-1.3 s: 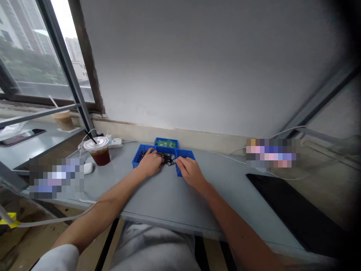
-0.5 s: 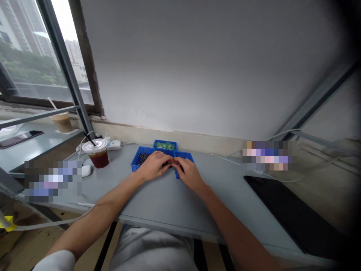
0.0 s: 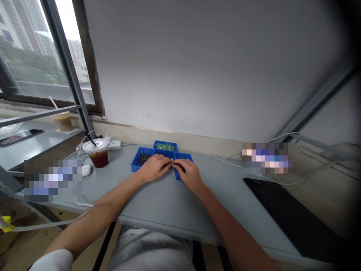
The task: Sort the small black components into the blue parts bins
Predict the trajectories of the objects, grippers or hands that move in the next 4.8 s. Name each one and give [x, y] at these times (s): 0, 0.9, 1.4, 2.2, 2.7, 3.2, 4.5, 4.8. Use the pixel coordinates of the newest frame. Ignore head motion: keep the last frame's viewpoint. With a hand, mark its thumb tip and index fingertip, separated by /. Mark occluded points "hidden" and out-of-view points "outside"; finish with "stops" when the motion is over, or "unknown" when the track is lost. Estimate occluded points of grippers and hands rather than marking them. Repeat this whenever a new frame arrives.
small black component: [172, 163] [171, 164] [172, 165] [150, 146] hidden hidden hidden hidden
left hand: [171, 166]/[173, 166] [171, 168]/[170, 170] [171, 169]/[169, 172] [149, 146]/[151, 146] [160, 160]/[162, 159] [157, 162]/[157, 162] [158, 166]/[158, 166] [162, 165]/[163, 163]
right hand: [174, 164]/[171, 164] [173, 166]/[172, 169] [173, 166]/[175, 173] [175, 163]/[175, 170] [174, 163]/[174, 170] [173, 164]/[173, 170] [168, 151]/[167, 151] [166, 162]/[165, 163]

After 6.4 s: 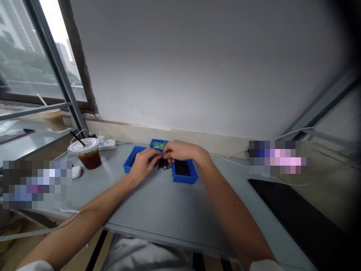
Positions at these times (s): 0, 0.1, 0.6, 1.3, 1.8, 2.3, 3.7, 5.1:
small black component: [163, 155] [162, 154] [162, 154] [160, 153] [159, 152] [159, 152] [154, 147] hidden
left hand: [161, 156]/[163, 156] [160, 155]/[162, 155] [161, 158]/[163, 158] [159, 156]/[162, 159] [159, 154]/[160, 159] [159, 155]/[161, 159] [155, 151]/[154, 157] [140, 146]/[139, 149]
right hand: [167, 157]/[168, 162] [167, 156]/[168, 161] [168, 157]/[168, 160] [164, 155]/[166, 159] [163, 154]/[165, 156] [162, 152]/[165, 158] [158, 149]/[159, 152] [161, 158]/[158, 161]

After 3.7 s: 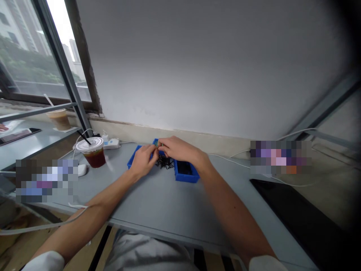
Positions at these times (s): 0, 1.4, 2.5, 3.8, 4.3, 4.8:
left hand: [158, 150]/[157, 156] [143, 145]/[142, 148] [164, 159]/[166, 160] [163, 162]/[164, 165] [163, 159]/[163, 163] [164, 163]/[166, 165]
right hand: [162, 149]/[162, 152] [164, 158]/[161, 160] [167, 158]/[164, 158] [166, 159]/[165, 162] [167, 159]/[164, 158] [167, 159]/[165, 162]

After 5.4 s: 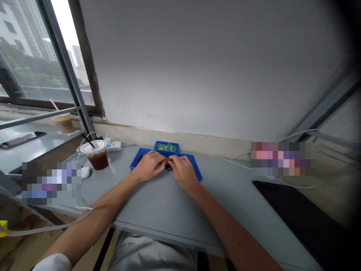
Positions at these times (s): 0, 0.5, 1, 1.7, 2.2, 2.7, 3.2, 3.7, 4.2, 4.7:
small black component: [168, 160] [168, 161] [158, 151] hidden hidden hidden hidden hidden hidden hidden
left hand: [166, 163]/[167, 166] [167, 165]/[168, 167] [159, 153]/[159, 155] [158, 164]/[157, 163] [154, 167]/[154, 167] [153, 165]/[154, 168] [154, 169]/[156, 168] [151, 169]/[154, 168] [164, 168]/[165, 166] [165, 165]/[169, 159]
right hand: [170, 161]/[167, 163] [170, 161]/[171, 169] [173, 158]/[175, 167] [172, 159]/[174, 168] [171, 160]/[173, 168] [169, 161]/[172, 169] [168, 162]/[171, 170] [168, 162]/[171, 170] [170, 163]/[169, 167] [169, 163]/[166, 163]

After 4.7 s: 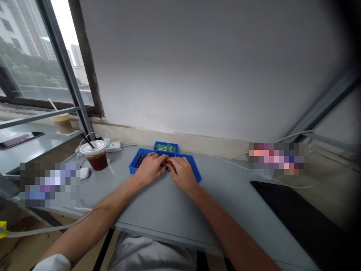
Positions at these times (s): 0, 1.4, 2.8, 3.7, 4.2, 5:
left hand: [165, 165]/[169, 160] [167, 162]/[166, 165] stops
right hand: [169, 163]/[166, 163] [171, 161]/[166, 159] [172, 160]/[170, 165] [171, 161]/[169, 165] [172, 161]/[172, 169] [171, 160]/[167, 162]

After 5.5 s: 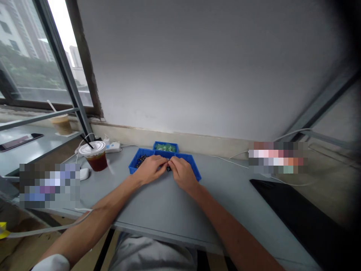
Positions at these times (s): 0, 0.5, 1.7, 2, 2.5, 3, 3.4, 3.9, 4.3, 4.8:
left hand: [168, 164]/[166, 169] [167, 163]/[167, 167] [156, 155]/[157, 154] [156, 168]/[156, 165] [152, 165]/[153, 166] [155, 165]/[156, 166] [160, 169]/[159, 169] [156, 168]/[156, 169] [163, 163]/[164, 163] [166, 164]/[167, 163]

